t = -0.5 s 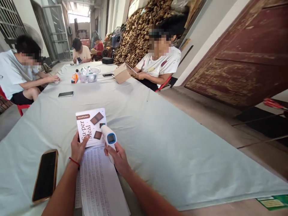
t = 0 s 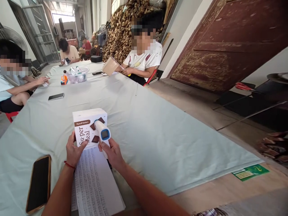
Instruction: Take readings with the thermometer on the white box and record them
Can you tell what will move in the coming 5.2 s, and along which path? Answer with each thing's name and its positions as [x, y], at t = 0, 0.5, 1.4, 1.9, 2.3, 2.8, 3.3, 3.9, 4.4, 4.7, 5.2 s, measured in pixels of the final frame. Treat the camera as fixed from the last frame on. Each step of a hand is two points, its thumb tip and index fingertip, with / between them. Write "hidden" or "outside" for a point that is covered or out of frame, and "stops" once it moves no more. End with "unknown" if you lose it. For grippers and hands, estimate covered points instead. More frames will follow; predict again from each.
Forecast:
white Super Meal box: [90, 127] [89, 127] [82, 125] [62, 125] [65, 130] stops
white and blue infrared thermometer: [104, 134] [104, 134] [108, 130] [114, 127] [113, 130] [118, 137] stops
black pen: [109, 164] [109, 164] [109, 164] [109, 164] [109, 164] [103, 156] [93, 155] [89, 157] [87, 157] stops
left hand: [86, 140]/[78, 132] [87, 140]/[79, 131] [82, 137]/[74, 131] [68, 136]/[49, 133] [88, 143]/[85, 139] [96, 153]/[98, 151] [98, 154]/[100, 153] stops
right hand: [101, 142]/[100, 145] [101, 142]/[101, 145] [104, 139]/[104, 140] [108, 133]/[109, 136] [113, 137]/[117, 130] [109, 143]/[105, 138] [106, 141]/[103, 143] [103, 150]/[103, 151] stops

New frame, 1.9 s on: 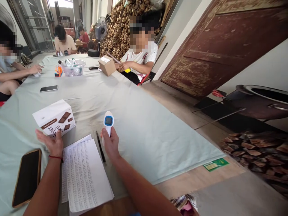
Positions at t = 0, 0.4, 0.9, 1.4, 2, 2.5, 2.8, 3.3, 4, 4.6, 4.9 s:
white and blue infrared thermometer: [108, 122] [107, 126] [111, 133] stops
black pen: [100, 146] [100, 146] [98, 150] [92, 146] [89, 148] [90, 148] [91, 147] [92, 147] [94, 146] [97, 145] [97, 146]
left hand: [61, 130]/[40, 127] [81, 138]/[78, 134] [89, 147]/[90, 146] [90, 149]/[92, 148] stops
right hand: [102, 128]/[103, 131] [106, 132]/[110, 126] [102, 139]/[98, 134] [99, 136]/[96, 138] [95, 145]/[96, 146] stops

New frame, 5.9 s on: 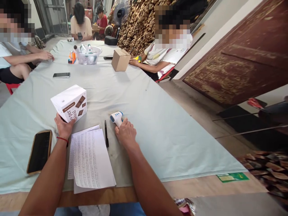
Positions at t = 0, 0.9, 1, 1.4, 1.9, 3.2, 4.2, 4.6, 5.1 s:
white Super Meal box: [70, 104] [86, 107] [86, 108] [86, 107] [86, 107] [65, 104] stops
white and blue infrared thermometer: [118, 119] [99, 122] [99, 123] [100, 122] [98, 123] [118, 116] [119, 122] stops
black pen: [106, 134] [106, 134] [106, 134] [106, 134] [106, 134] [106, 134] [115, 123] [115, 129] [110, 127]
left hand: [75, 118]/[63, 110] [82, 117]/[79, 114] [82, 117]/[79, 114] [83, 117]/[79, 115] [85, 119]/[80, 114] [82, 118]/[74, 116] unknown
right hand: [116, 127]/[122, 119] [95, 129]/[95, 132] [96, 129]/[95, 132] [96, 129]/[96, 132] [94, 130]/[93, 130] [116, 121]/[119, 117] [110, 122]/[110, 117] [106, 121]/[102, 123] [102, 122]/[99, 124]

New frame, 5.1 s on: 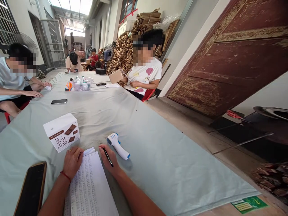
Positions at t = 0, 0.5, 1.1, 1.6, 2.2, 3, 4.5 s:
black pen: [108, 157] [110, 159] [114, 159] [110, 160] [109, 160] [106, 160] [108, 158]
left hand: [82, 152]/[84, 155] [87, 158]/[86, 155] [90, 160]/[91, 160] [94, 164]/[93, 160] stops
right hand: [101, 148]/[98, 150] [102, 148]/[99, 146] [100, 158]/[101, 159] [98, 160]/[98, 161] [97, 160]/[98, 162] [93, 160]/[95, 163] [97, 159]/[97, 161]

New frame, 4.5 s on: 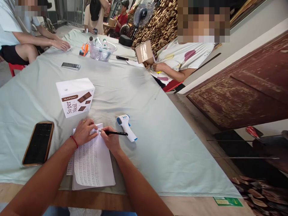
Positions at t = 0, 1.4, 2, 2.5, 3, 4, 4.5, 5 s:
white Super Meal box: [75, 97] [75, 97] [75, 97] [78, 99] [81, 100] [94, 107] [93, 107] [82, 101]
white and blue infrared thermometer: [126, 126] [126, 126] [126, 126] [123, 119] [121, 122] [103, 126] [104, 126] [106, 125]
black pen: [114, 133] [114, 133] [117, 138] [105, 145] stops
left hand: [96, 133]/[96, 130] [96, 133]/[96, 131] [91, 125]/[90, 123] unknown
right hand: [102, 131]/[102, 133] [104, 131]/[103, 132] [109, 128]/[105, 125] [119, 126]/[121, 119] [118, 126]/[120, 124] [101, 131]/[100, 137] [102, 131]/[100, 137] [102, 131]/[101, 135]

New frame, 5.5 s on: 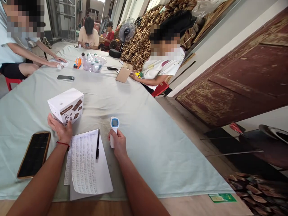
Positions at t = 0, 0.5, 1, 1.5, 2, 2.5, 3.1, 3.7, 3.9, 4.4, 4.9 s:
white and blue infrared thermometer: [114, 126] [114, 126] [116, 129] [118, 133] stops
black pen: [98, 145] [98, 145] [98, 145] [103, 145] [113, 141] [107, 138] [103, 138] stops
left hand: [70, 121]/[52, 112] [90, 134]/[91, 134] [88, 133]/[90, 134] [93, 139]/[95, 137] [92, 140]/[96, 138] stops
right hand: [110, 129]/[111, 135] [110, 131]/[110, 135] [115, 134]/[119, 129] [101, 138]/[99, 132] [110, 132]/[105, 131] [102, 137]/[102, 139] stops

